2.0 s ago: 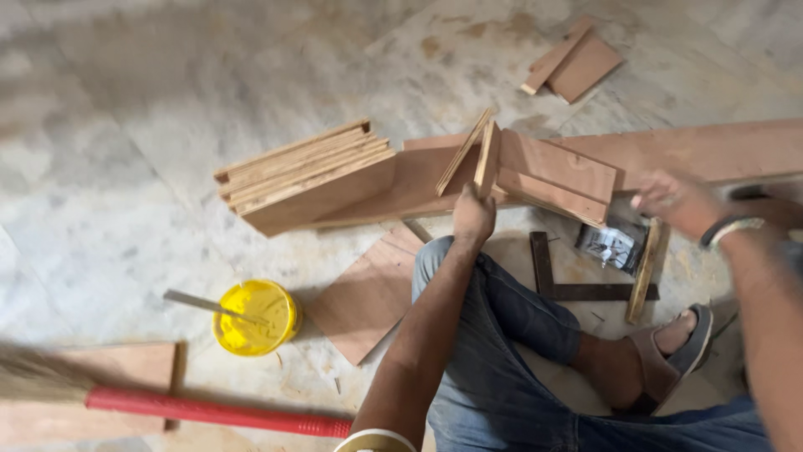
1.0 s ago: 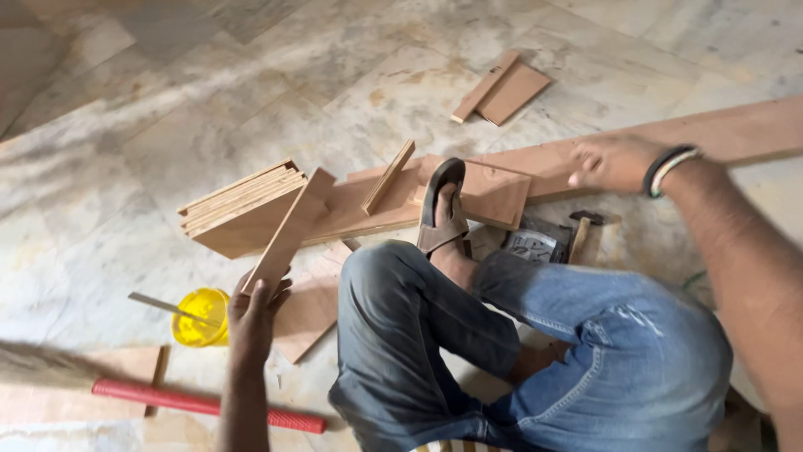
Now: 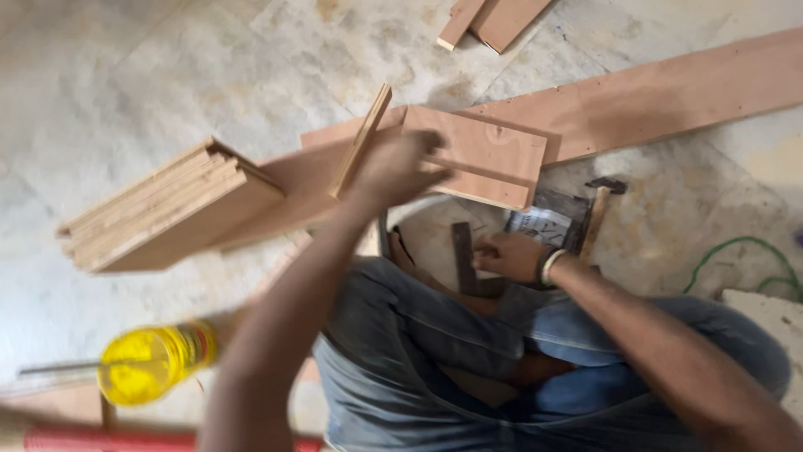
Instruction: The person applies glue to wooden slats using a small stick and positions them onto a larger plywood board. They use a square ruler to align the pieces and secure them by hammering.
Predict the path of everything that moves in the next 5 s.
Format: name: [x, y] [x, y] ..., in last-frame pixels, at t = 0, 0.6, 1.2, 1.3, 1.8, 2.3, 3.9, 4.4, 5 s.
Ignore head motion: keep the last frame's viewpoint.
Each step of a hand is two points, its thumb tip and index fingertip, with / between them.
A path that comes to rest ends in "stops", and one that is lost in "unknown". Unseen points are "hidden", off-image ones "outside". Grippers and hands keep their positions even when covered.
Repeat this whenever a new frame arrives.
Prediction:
wooden-handled hammer: [596, 220] [596, 220] [596, 220] [596, 220] [596, 220] [596, 220] [550, 170] [586, 175] [552, 171]
small plywood board with attached slat: [470, 157] [473, 147] [478, 135] [475, 135] [478, 138] [490, 137] [478, 130] [491, 135] [485, 139]
left hand: [442, 179]/[435, 150] [467, 198]/[467, 173] [475, 184]/[467, 158] [476, 184]/[469, 158] [531, 202]/[530, 185] [512, 158]/[512, 155] [502, 155]/[503, 150] [465, 140]/[467, 129] [465, 140]/[464, 132]
right hand: [478, 264]/[480, 246] [508, 255]/[512, 255] [523, 248]/[524, 245] [525, 248]/[527, 243] [552, 185]/[546, 191] [573, 199]/[585, 197] [537, 242]/[546, 232] [551, 242]/[565, 225] [531, 239]/[535, 228]

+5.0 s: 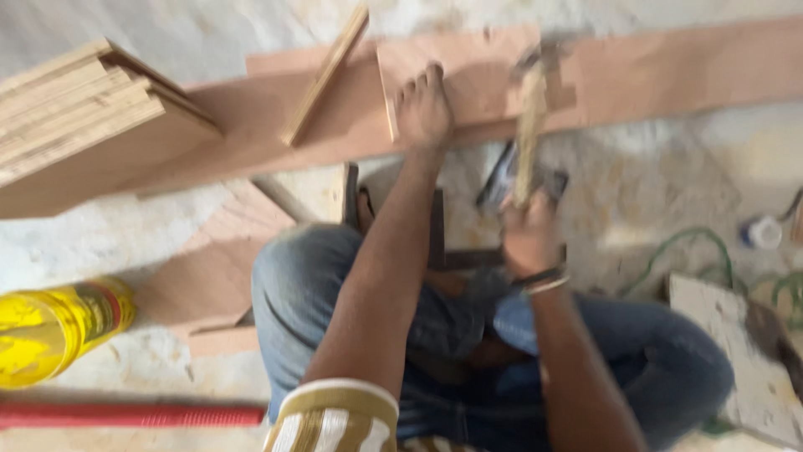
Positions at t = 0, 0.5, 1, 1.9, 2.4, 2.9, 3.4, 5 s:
wooden-handled hammer: [531, 126] [597, 94] [701, 163] [733, 189] [642, 97] [594, 139] [602, 174] [602, 174]
small plywood board with attached slat: [462, 82] [461, 68] [458, 81] [452, 70] [463, 73] [514, 107] [501, 104] [535, 64]
narrow plywood slat: [326, 75] [326, 75] [326, 75] [326, 75] [326, 75] [326, 75] [326, 75] [450, 107]
left hand: [436, 82]/[435, 70] [434, 84]/[436, 76] [435, 81]/[434, 78] [430, 81]/[429, 81] [446, 90]/[444, 79] [478, 152]/[500, 120] [480, 102]/[447, 60] [480, 112]/[493, 97]
right hand: [510, 203]/[514, 190] [557, 187]/[567, 176] [621, 201]/[618, 176] [626, 216]/[625, 195] [609, 169]/[614, 171] [582, 147]/[612, 140] [510, 146]/[486, 151] [546, 129]/[565, 94]

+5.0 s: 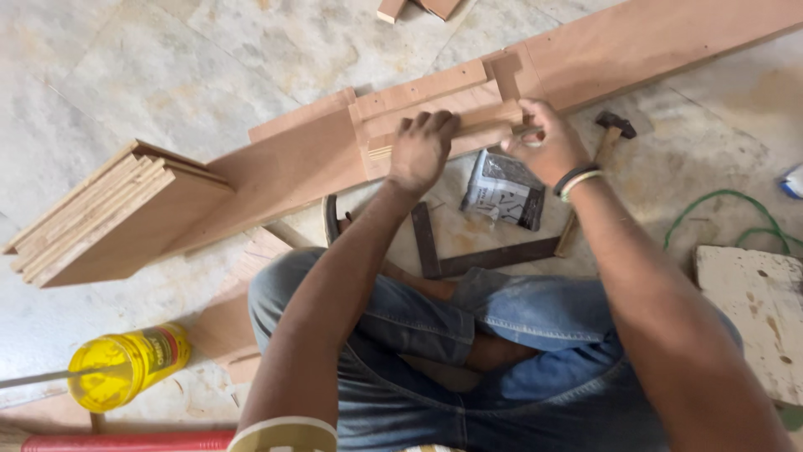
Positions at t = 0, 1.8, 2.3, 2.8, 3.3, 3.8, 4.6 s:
yellow glue tub: [125, 364] [107, 410] [276, 119] [510, 138] [516, 145] [500, 140] [441, 96]
thin wooden glue stick: [53, 375] [53, 375] [53, 375] [553, 197] [497, 221] [498, 200] [489, 136]
narrow plywood slat: [449, 132] [498, 103] stops
left hand: [444, 138]/[455, 122] [154, 376]/[113, 411] [330, 187]/[212, 115] [490, 196]/[472, 94] [485, 189]/[463, 102] [471, 176]/[454, 99] [444, 156]/[383, 78]

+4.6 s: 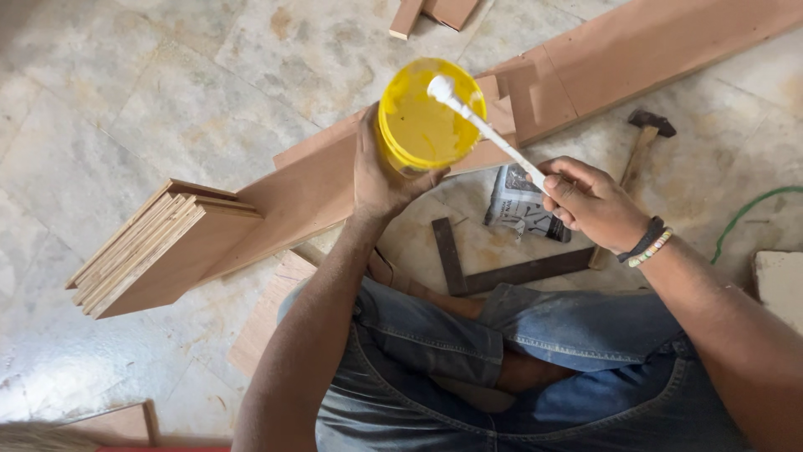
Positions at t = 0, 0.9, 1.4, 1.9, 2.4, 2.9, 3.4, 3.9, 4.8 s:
yellow glue tub: [429, 117] [285, 129] stops
thin wooden glue stick: [496, 138] [470, 158] [507, 152] [563, 147] [581, 139] [411, 65] [317, 117] stops
narrow plywood slat: [517, 92] [517, 92] [446, 141] [455, 141] [452, 141] stops
left hand: [443, 168]/[378, 100] [341, 155]/[309, 169] [371, 167]/[359, 157] [391, 171]/[387, 144] [387, 167]/[382, 142] [384, 146]/[382, 141] [396, 162]/[384, 153] [388, 125]/[378, 146] [388, 170]/[377, 155]
right hand: [549, 183]/[535, 184] [490, 182]/[494, 170] [528, 172]/[532, 160] [591, 166]/[591, 156] [615, 163]/[611, 156] [430, 95]/[429, 87] [348, 64]/[358, 42] [510, 126]/[517, 125] [504, 150]/[510, 111]

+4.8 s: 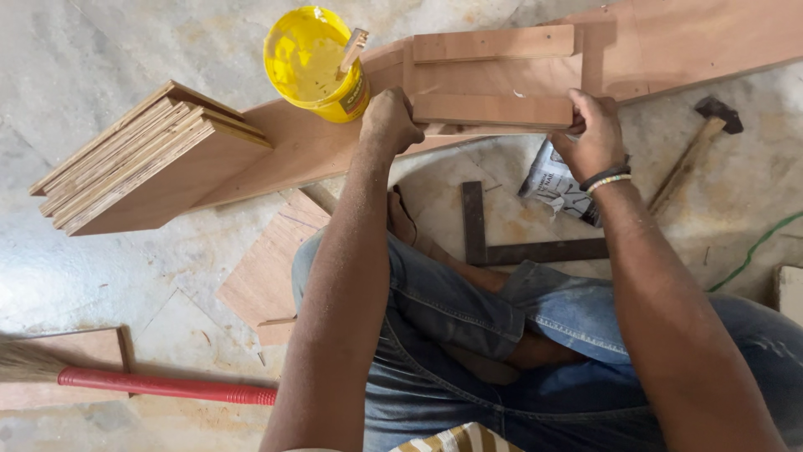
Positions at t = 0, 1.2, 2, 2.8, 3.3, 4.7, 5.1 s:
narrow plywood slat: [276, 331] [276, 331] [276, 331] [276, 331] [282, 346] [422, 75] [422, 76]
narrow plywood slat: [492, 110] [491, 123] [484, 122] [498, 108] [498, 108] [498, 108] [516, 110]
left hand: [418, 137]/[408, 117] [424, 141]/[412, 113] [431, 152]/[411, 131] [277, 303]/[253, 337] [287, 330]/[304, 347] [424, 37]/[418, 68] [421, 42]/[416, 66]

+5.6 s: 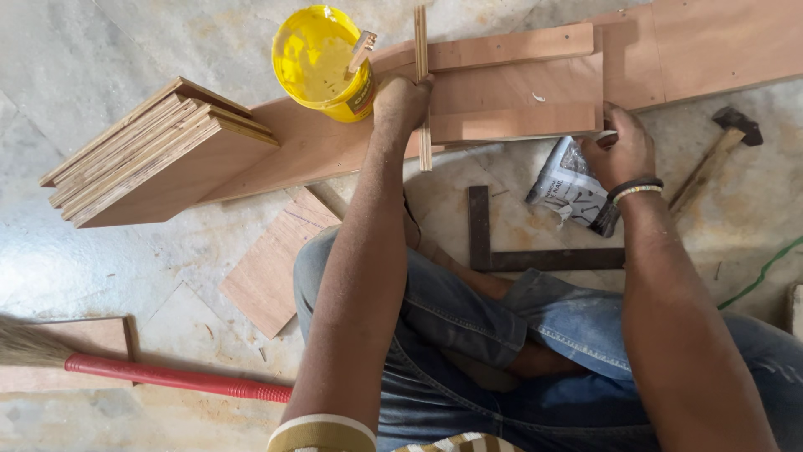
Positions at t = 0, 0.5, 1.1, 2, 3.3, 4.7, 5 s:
left hand: [433, 77]/[418, 103] [436, 79]/[420, 101] [437, 82]/[422, 106] [434, 87]/[421, 103] [454, 118]/[434, 82] [453, 132]/[452, 123] [452, 109]/[417, 81]
right hand: [584, 140]/[600, 104] [587, 145]/[597, 105] [583, 148]/[592, 110] [578, 152]/[587, 116] [573, 153]/[586, 102] stops

